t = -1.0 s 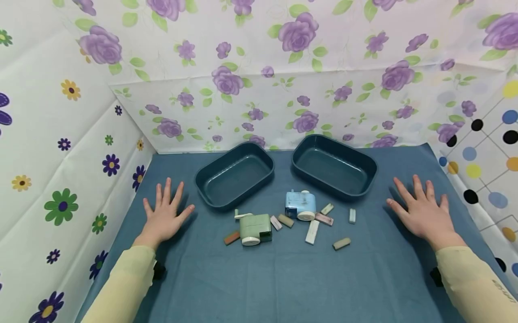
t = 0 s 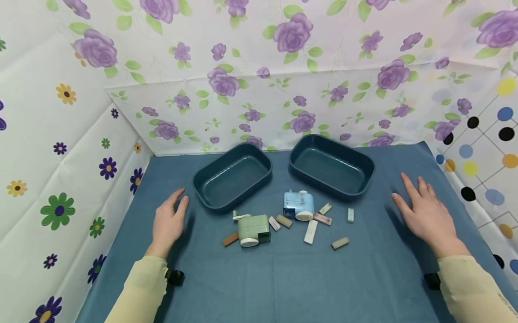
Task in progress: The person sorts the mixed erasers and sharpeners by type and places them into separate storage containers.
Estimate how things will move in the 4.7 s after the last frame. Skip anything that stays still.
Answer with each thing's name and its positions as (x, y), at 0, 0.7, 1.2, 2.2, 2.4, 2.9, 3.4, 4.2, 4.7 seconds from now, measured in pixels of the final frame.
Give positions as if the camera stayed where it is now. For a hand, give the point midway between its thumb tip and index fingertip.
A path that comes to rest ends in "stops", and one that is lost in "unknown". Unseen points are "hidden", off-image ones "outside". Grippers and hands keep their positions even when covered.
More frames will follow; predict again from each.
left hand: (184, 191) (185, 189) (195, 189) (193, 184) (191, 181) (193, 172) (197, 170) unknown

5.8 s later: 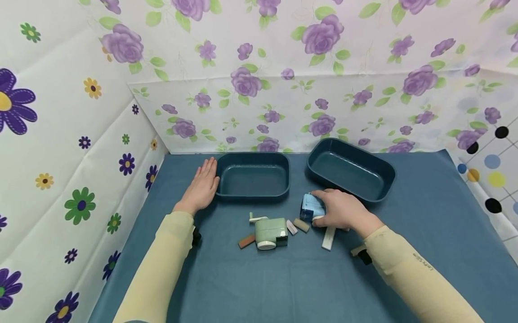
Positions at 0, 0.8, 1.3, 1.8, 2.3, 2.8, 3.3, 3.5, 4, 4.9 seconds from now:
blue crank pencil sharpener: (313, 207) (308, 195) (299, 184) (282, 180) (267, 173) (250, 170) (246, 171) (246, 174) (241, 175) (234, 180)
right hand: (308, 206) (301, 193) (294, 179) (279, 177) (264, 170) (249, 167) (245, 170) (244, 171) (241, 174) (234, 181)

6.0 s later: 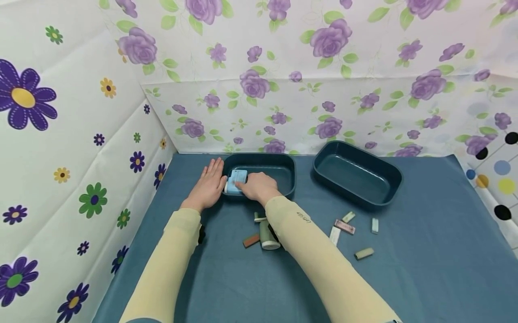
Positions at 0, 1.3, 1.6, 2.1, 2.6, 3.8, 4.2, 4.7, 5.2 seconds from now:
right hand: (240, 181) (248, 181) (252, 183) (259, 188) (265, 195) (269, 225) (267, 229) stops

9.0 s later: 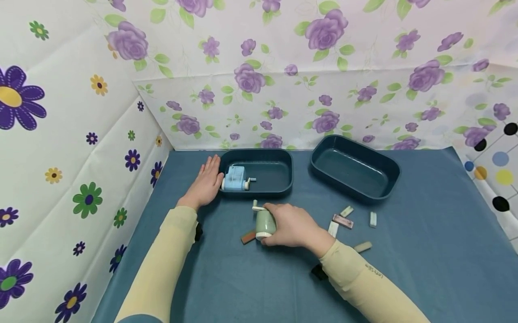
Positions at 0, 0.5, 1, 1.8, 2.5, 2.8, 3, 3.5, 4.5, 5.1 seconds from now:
green crank pencil sharpener: (266, 223) (266, 218) (268, 212) (268, 207) (271, 205) (270, 202) (270, 201) (271, 199) (275, 191) (276, 184)
right hand: (259, 222) (259, 216) (261, 211) (261, 205) (263, 203) (263, 200) (264, 199) (264, 197) (267, 188) (270, 180)

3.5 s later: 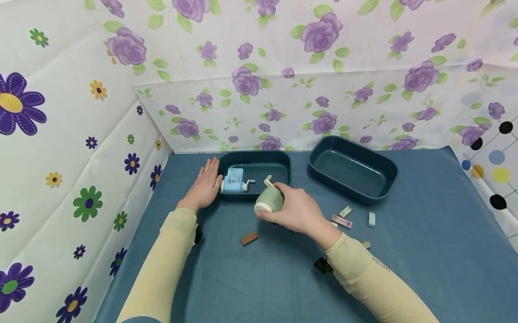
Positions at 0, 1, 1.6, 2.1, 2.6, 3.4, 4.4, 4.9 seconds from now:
green crank pencil sharpener: (270, 200) (273, 193) (274, 185) (273, 179) (269, 176) (267, 170) (265, 170) (263, 173)
right hand: (263, 198) (266, 189) (268, 182) (267, 175) (264, 174) (262, 166) stops

